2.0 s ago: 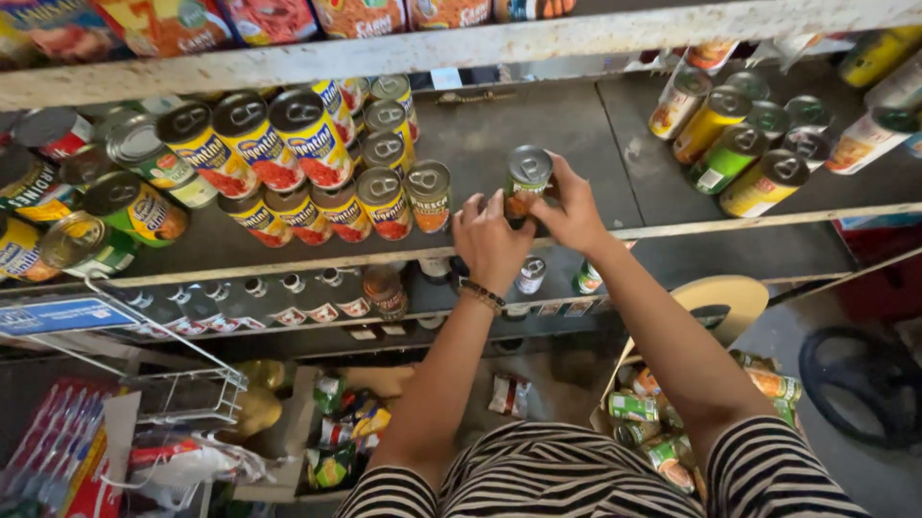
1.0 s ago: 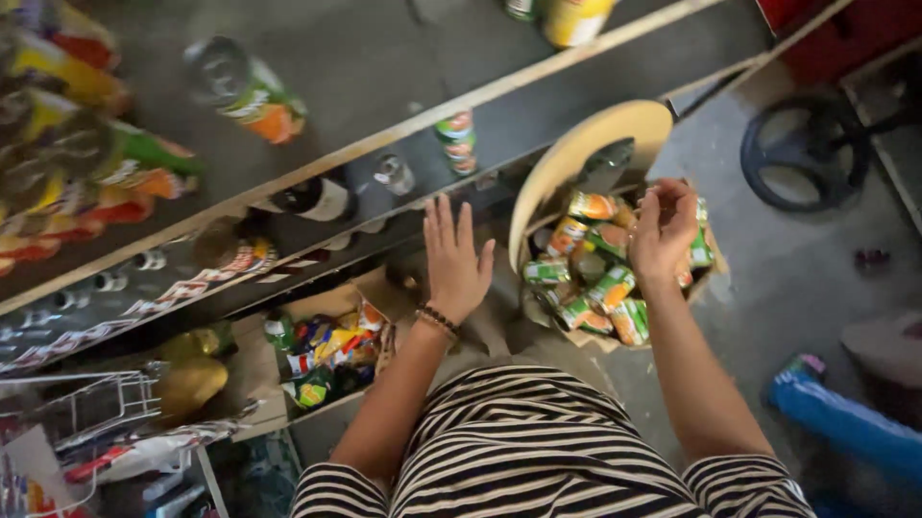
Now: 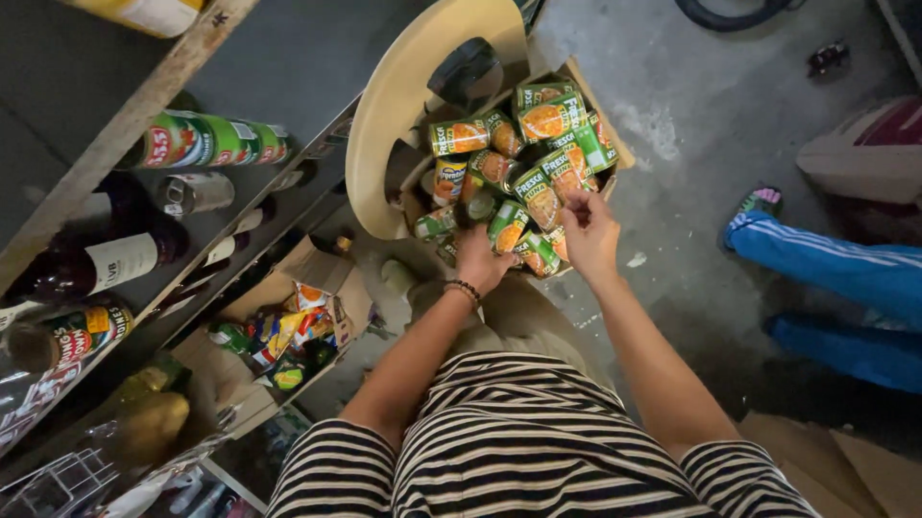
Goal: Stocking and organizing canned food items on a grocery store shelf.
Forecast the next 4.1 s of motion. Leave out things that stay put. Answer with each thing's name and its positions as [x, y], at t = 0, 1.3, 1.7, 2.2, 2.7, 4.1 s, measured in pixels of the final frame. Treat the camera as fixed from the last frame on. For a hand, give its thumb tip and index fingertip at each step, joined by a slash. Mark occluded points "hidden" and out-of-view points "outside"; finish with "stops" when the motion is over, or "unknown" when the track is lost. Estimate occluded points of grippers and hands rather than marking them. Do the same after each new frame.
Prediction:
green Fresca tuna can: [507, 227] [280, 259] [48, 305] outside outside outside
left hand: [513, 254]/[489, 230] [332, 292]/[317, 235] [166, 308]/[127, 255] outside [78, 302]/outside [197, 282]/[137, 267]
right hand: [566, 210]/[570, 195] [341, 227]/[339, 165] [129, 258]/[87, 181] outside outside [284, 207]/[284, 183]

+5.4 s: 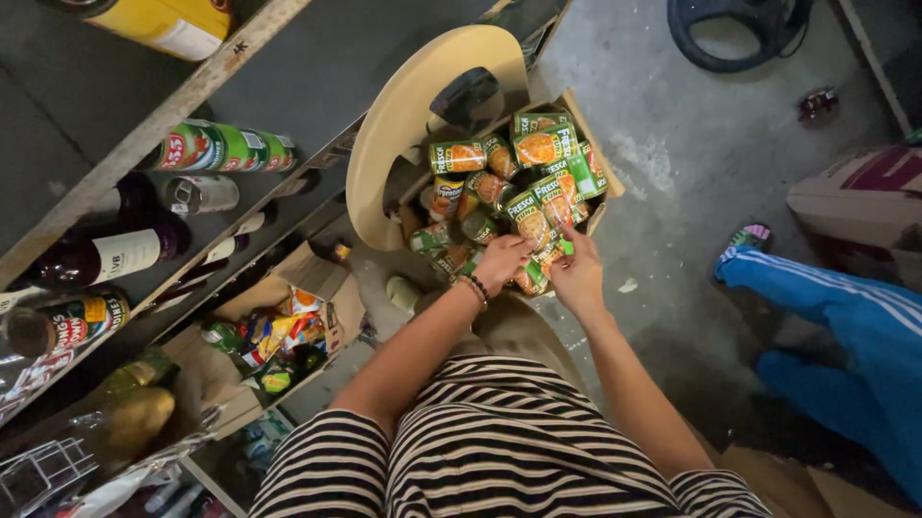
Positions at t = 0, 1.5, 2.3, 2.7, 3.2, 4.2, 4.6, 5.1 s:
green Fresca tuna can: [530, 220] [171, 227] [40, 141] [20, 157] [18, 143] [4, 157] stops
left hand: [535, 240]/[534, 246] [194, 285]/[132, 241] [147, 250]/[64, 219] [153, 243]/[64, 214] [176, 246]/[69, 213] [174, 239]/[53, 214] [425, 219]/[394, 200] [514, 228]/[511, 220]
right hand: [559, 260]/[563, 223] [216, 245]/[206, 210] [68, 177]/[42, 127] [45, 192]/[23, 135] [45, 180]/[25, 121] [207, 209]/[147, 131] [477, 126]/[475, 103] [584, 132]/[582, 120]

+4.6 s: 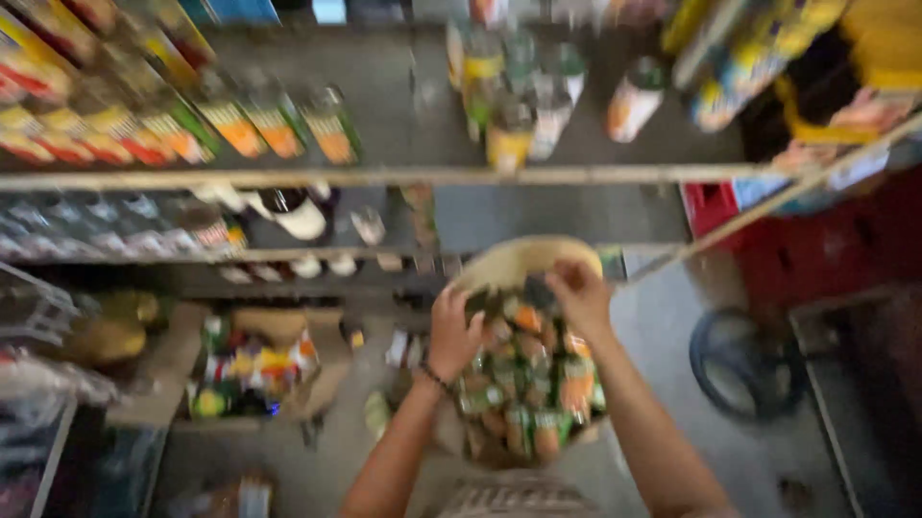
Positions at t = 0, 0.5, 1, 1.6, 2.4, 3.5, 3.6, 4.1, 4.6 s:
green Fresca tuna can: hidden [517, 424] [517, 424] [490, 421] [385, 300] [204, 67] [197, 67] [214, 76] [188, 78]
left hand: [481, 314]/[468, 291] [527, 365]/[526, 359] [517, 390]/[513, 386] [495, 392]/[492, 387] [401, 316]/[363, 287] [278, 218]/[244, 187] stops
right hand: [549, 278]/[555, 265] [604, 329]/[606, 321] [593, 325]/[590, 338] [587, 325]/[594, 342] [405, 265]/[432, 250] [223, 66]/[232, 14] [214, 68]/[219, 13] [223, 73]/[224, 29] [193, 90]/[205, 55]

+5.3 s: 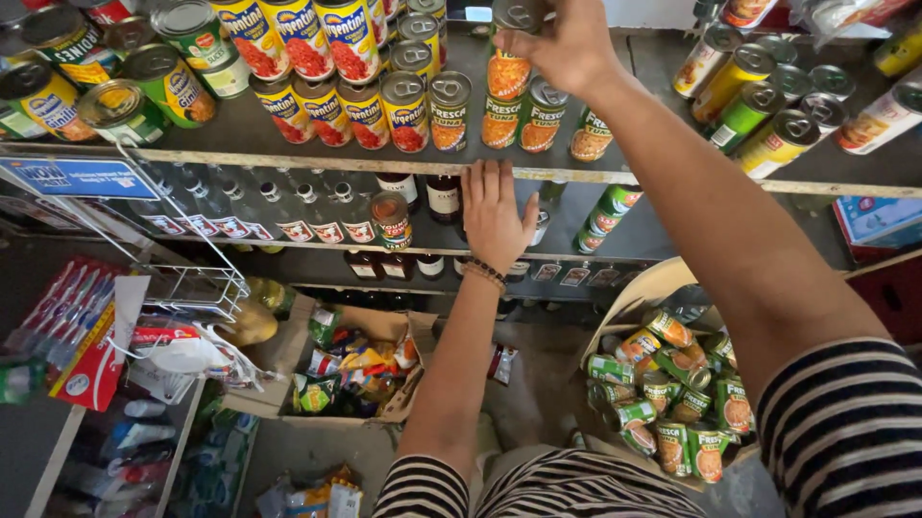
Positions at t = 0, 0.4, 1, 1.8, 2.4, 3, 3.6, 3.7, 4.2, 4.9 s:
green Fresca tuna can: [511, 52] [510, 56] [504, 31] stops
green Fresca tuna can: [733, 406] [733, 406] [733, 406] [733, 406] [721, 398] [704, 391] [690, 338] [676, 322] [568, 253] [430, 235]
left hand: [534, 194]/[504, 161] [529, 156]/[482, 129] [528, 204]/[507, 179] [657, 402]/[649, 400] [681, 419]/[672, 405] [715, 412]/[695, 407] [695, 371]/[680, 344] [678, 359]/[665, 328] [581, 282]/[550, 242] [457, 257]/[435, 234]
right hand: [500, 42]/[515, 7] [507, 42]/[537, 1] [574, 167]/[578, 145] [680, 405]/[683, 389] [740, 442]/[740, 407] [733, 434]/[725, 406] [714, 348]/[707, 324] [698, 332]/[691, 307] [582, 278]/[582, 213] [434, 112]/[435, 80]

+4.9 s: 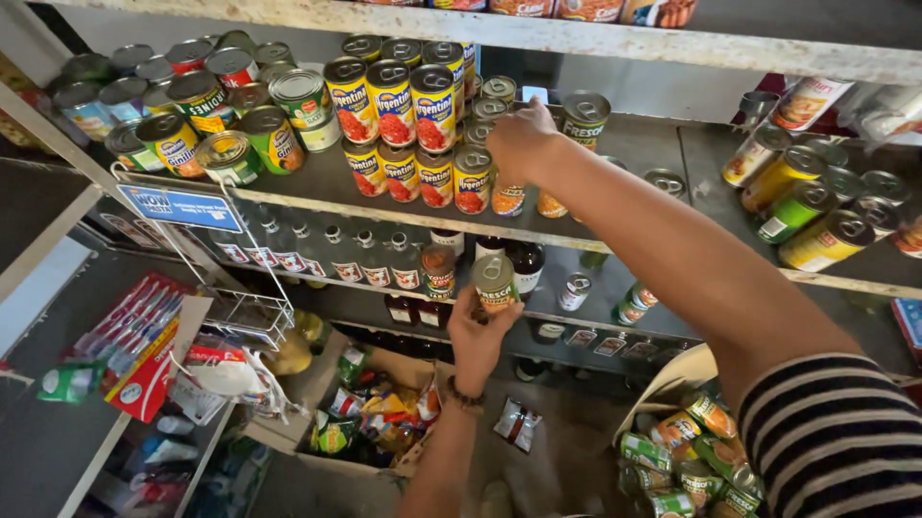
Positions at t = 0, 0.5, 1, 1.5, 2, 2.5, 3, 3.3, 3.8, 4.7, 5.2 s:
green Fresca tuna can: [494, 283] [481, 274] [501, 217] [517, 187] [518, 184] [515, 189] [512, 188] [513, 191] [534, 185] stops
green Fresca tuna can: [509, 187] [538, 164] [545, 164] hidden hidden hidden hidden hidden hidden hidden hidden
left hand: [517, 305]/[499, 283] [504, 295]/[484, 272] [524, 240]/[486, 215] [535, 211]/[493, 184] [515, 237]/[501, 212] [516, 239]/[502, 212] [517, 241]/[501, 214] [518, 244]/[503, 215] [525, 252]/[506, 222] [684, 494]/[679, 489] outside
right hand: [508, 179]/[511, 153] [536, 159]/[530, 133] [533, 135]/[537, 124] [519, 188]/[527, 160] [524, 181]/[528, 163] [520, 182]/[529, 167] [513, 187]/[526, 172] [511, 190]/[527, 170] [598, 359]/[594, 339] outside outside

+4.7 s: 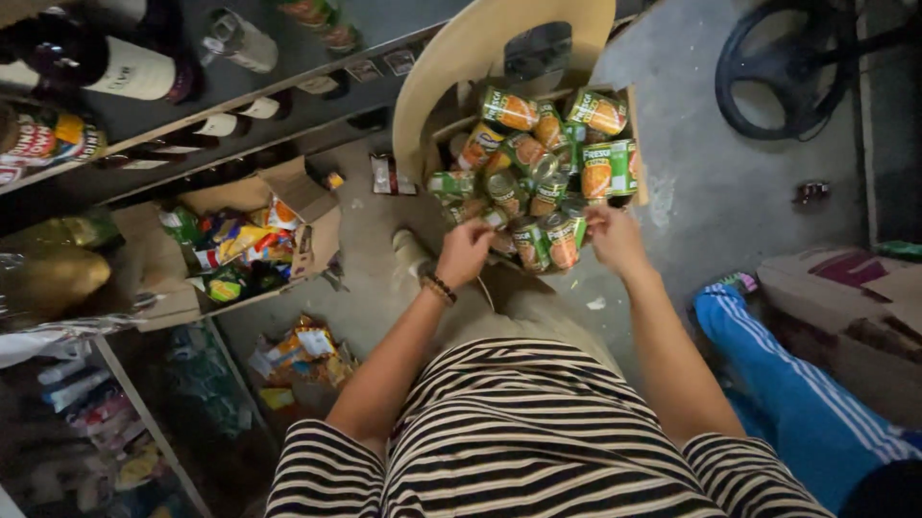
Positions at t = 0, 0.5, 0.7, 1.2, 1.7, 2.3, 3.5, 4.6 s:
green Fresca tuna can: [563, 242] [560, 238] [559, 238] [561, 239] [562, 230] [525, 198] outside outside
left hand: [487, 231]/[487, 225] [555, 265]/[540, 233] [555, 255]/[542, 237] [552, 259]/[540, 238] [554, 252]/[544, 221] [544, 213]/[515, 173] outside [80, 70]/outside
right hand: [598, 227]/[585, 211] [592, 246]/[572, 221] [586, 247]/[567, 220] [586, 245]/[568, 220] [584, 242]/[576, 216] [539, 208]/[526, 175] outside outside

